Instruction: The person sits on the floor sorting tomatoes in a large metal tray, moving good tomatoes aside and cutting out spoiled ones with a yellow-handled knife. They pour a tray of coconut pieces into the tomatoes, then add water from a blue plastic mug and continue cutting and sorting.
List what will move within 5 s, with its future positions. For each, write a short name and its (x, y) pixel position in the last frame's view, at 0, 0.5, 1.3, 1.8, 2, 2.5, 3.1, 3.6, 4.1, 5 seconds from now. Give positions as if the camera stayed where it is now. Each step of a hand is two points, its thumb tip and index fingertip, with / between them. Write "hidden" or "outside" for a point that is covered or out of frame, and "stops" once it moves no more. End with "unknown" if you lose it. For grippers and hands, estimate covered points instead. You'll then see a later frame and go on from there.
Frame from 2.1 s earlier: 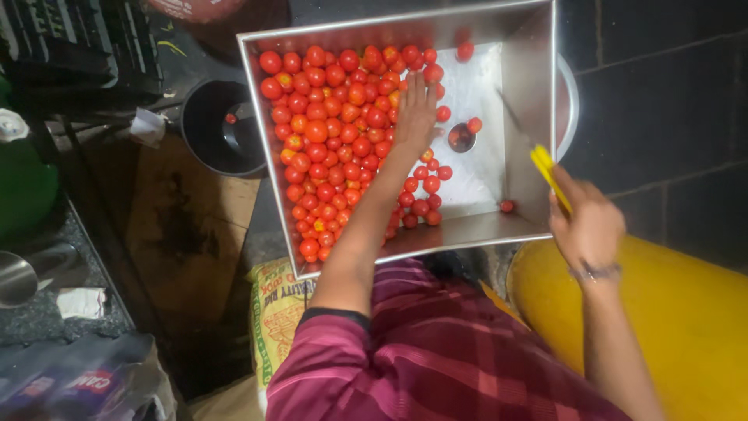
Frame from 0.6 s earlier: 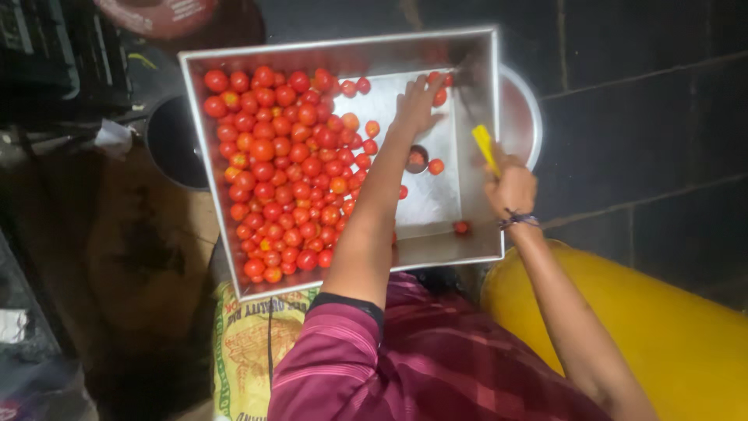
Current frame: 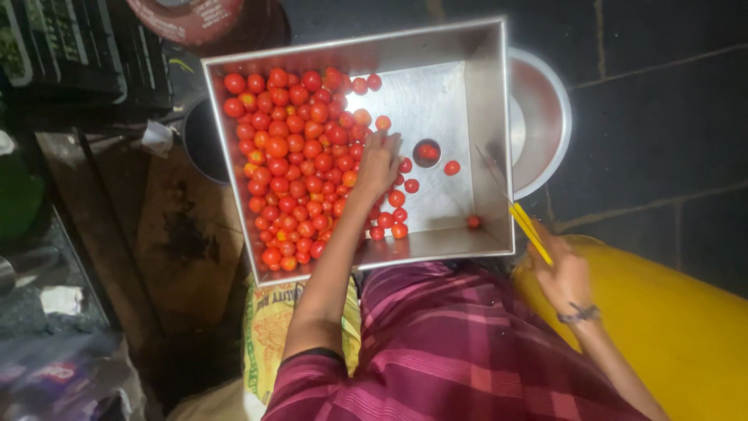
yellow-handled knife: (515, 208) (465, 211) (526, 271) (479, 219) (496, 232) (529, 202) (549, 183) (550, 199) (531, 213) (470, 157)
pile of red tomatoes: (298, 164) (304, 162) (306, 154) (298, 158) (296, 160) (303, 161) (305, 165) (311, 160) (309, 159) (328, 154)
left hand: (400, 158)/(397, 135) (427, 147)/(438, 127) (454, 185)/(459, 181) (421, 185)/(416, 125) (437, 152)/(444, 132) (449, 197)/(464, 166) (342, 99)/(300, 81) (429, 154)/(418, 130) (410, 148)/(413, 127) (367, 209)/(366, 193)
right hand: (530, 249)/(536, 221) (471, 248)/(481, 222) (530, 316)/(546, 291) (480, 256)/(492, 230) (507, 269)/(518, 247) (551, 244)/(559, 214) (572, 229)/(580, 199) (568, 248)/(578, 217) (548, 255)/(556, 227) (470, 157)/(485, 151)

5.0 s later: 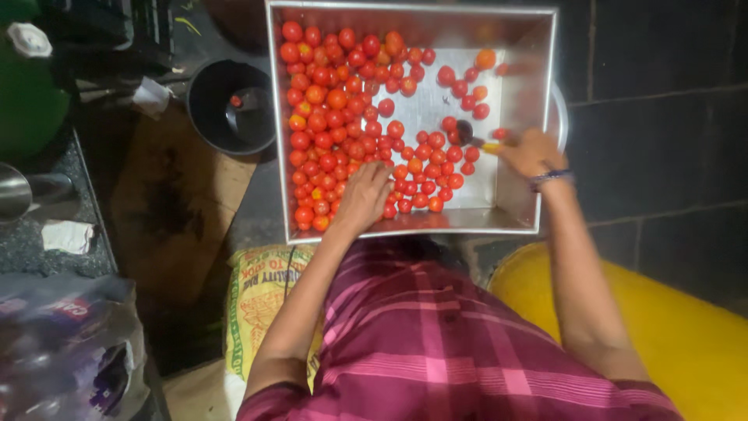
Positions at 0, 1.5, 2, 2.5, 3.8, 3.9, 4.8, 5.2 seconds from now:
yellow-handled knife: (489, 147) (501, 117) (536, 147) (476, 142) hidden hidden (550, 128) (557, 139)
pile of red tomatoes: (348, 131) (326, 137) (333, 140) (348, 126) (347, 127) (349, 130) (355, 127) (359, 132)
left hand: (390, 186)/(390, 170) (447, 97)/(448, 65) (371, 141)/(366, 125) (369, 164)/(361, 146) (347, 176)/(315, 137) (343, 168)/(304, 132) (403, 100)/(366, 69) (392, 115)/(372, 81)
right hand: (490, 147)/(502, 144) (512, 149)/(515, 127) (562, 174)/(557, 148) (485, 135)/(483, 132) (447, 130)/(450, 129) (447, 131)/(452, 129) (601, 152)/(579, 132) (597, 168)/(588, 148)

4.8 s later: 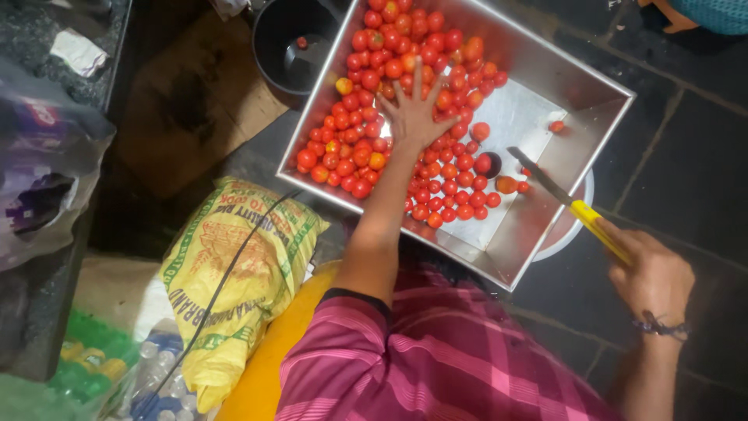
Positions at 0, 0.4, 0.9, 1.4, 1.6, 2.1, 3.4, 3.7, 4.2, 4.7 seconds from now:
yellow-handled knife: (579, 208) (581, 221) (575, 221) (529, 217) (536, 218) (525, 193) hidden hidden hidden outside
large steel bowl: hidden hidden hidden hidden hidden hidden hidden outside outside (377, 55)
heap of coconut pieces: hidden hidden hidden hidden hidden hidden hidden hidden outside (375, 59)
pile of red tomatoes: (403, 117) (403, 125) (409, 119) (418, 117) (419, 120) (417, 117) (321, 133) stops
left hand: (459, 116)/(441, 71) (442, 124)/(440, 84) (356, 178)/(342, 148) (407, 184)/(407, 153) (396, 183)/(397, 153) (385, 178)/(390, 150) outside outside outside (226, 213)/(232, 191)
right hand: (614, 253)/(604, 225) (604, 266)/(605, 243) (579, 253)/(589, 233) (534, 249)/(549, 234) (540, 251)/(555, 233) (532, 235)/(542, 213) (509, 124)/(515, 123) (479, 30)/(479, 30) unknown

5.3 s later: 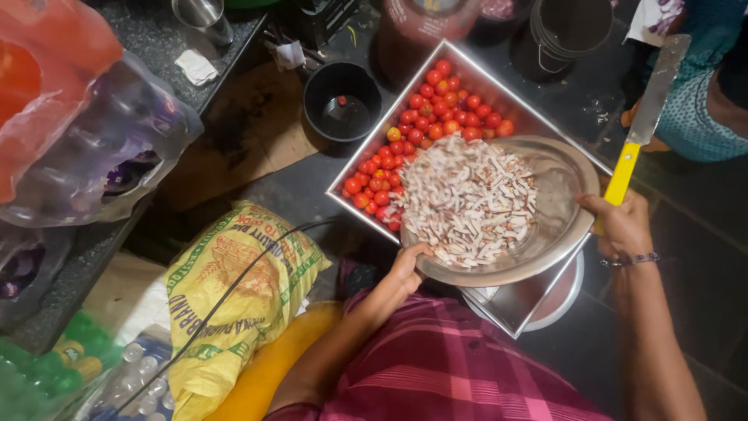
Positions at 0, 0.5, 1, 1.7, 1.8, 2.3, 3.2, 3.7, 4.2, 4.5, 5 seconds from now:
yellow-handled knife: (633, 143) (667, 48) (623, 64) (625, 72) (629, 63) (604, 86) (645, 97) (598, 109) (681, 133) (689, 102) (700, 57)
large steel bowl: (500, 210) (525, 148) (508, 180) (506, 178) (511, 164) (518, 194) (549, 167) (531, 192) (564, 171) (646, 150) (593, 130)
heap of coconut pieces: (470, 201) (484, 152) (457, 171) (440, 166) (445, 158) (441, 167) (428, 163) stops
left hand: (430, 248)/(434, 243) (452, 205)/(458, 204) (442, 245)/(454, 242) (429, 241)/(441, 237) (432, 228)/(443, 224) (458, 258)/(466, 254) (483, 236)/(486, 238) (483, 251)/(488, 256) (482, 242)/(491, 245) (464, 244)/(483, 252) (372, 254)/(392, 252)
right hand: (584, 197)/(589, 183) (600, 124)/(609, 111) (578, 140)/(588, 118) (577, 147)/(588, 133) (579, 134)/(592, 120) (580, 154)/(590, 133) (605, 147)/(617, 126) (578, 161)/(587, 149) (607, 202)/(618, 186) (671, 176)/(674, 160) (654, 127)/(667, 90)

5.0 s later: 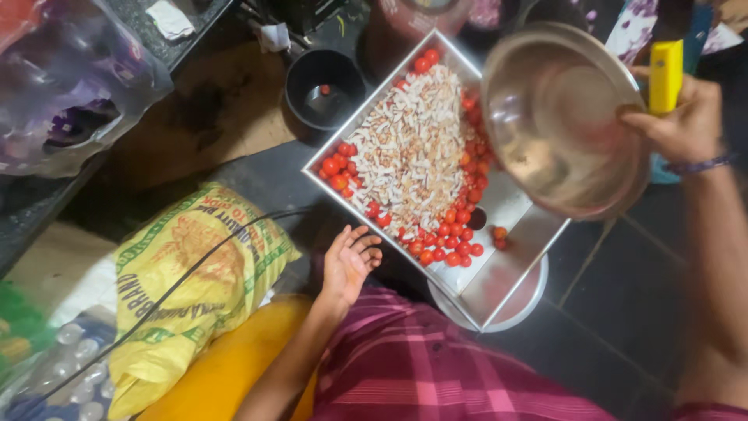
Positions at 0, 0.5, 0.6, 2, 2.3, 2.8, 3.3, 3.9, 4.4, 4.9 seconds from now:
yellow-handled knife: (666, 56) (677, 47) (663, 54) (605, 202) (434, 206) (480, 214) (508, 211) (541, 219) (561, 280) (476, 390)
large steel bowl: (567, 120) (578, 106) (564, 125) (466, 47) (431, 31) (419, 52) outside hidden hidden hidden
left hand: (347, 228)/(367, 229) (348, 222)/(368, 221) (337, 227)/(358, 226) (389, 51)/(374, 49) (361, 55)/(344, 67) (341, 60)/(320, 69) (274, 9)/(258, 40) outside (345, 182)/(344, 171) outside
right hand: (622, 120)/(636, 85) (647, 103)/(663, 75) (621, 119)/(632, 86) (614, 225)/(594, 212) (440, 235)/(461, 220) (465, 246)/(490, 223) (486, 231)/(499, 215) (523, 247)/(534, 240) (548, 266)/(550, 263) outside

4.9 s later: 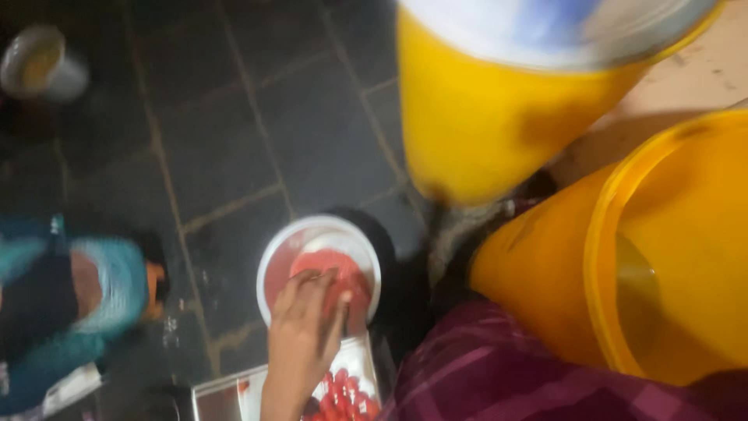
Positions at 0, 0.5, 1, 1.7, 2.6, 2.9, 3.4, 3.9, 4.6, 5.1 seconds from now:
yellow-handled knife: (384, 408) outside outside outside hidden hidden hidden hidden hidden hidden
blue plastic mug: (555, 18) outside outside (409, 1) (598, 275) (586, 290) (581, 307) (569, 318) (593, 274) (613, 237)
left hand: (344, 295)/(331, 271) outside outside (296, 125)/(335, 102) (485, 242)/(483, 227) (403, 299)/(399, 281) (527, 270)/(522, 265) (574, 320)/(539, 271) (562, 293)/(548, 260) (594, 268)/(564, 213)
right hand: (611, 49)/(630, 4) outside outside (608, 57)/(625, 26) (590, 265)/(610, 288) (534, 279)/(549, 299) (530, 294)/(540, 315) (507, 278)/(515, 295) (510, 270)/(517, 285) (614, 250)/(606, 261)

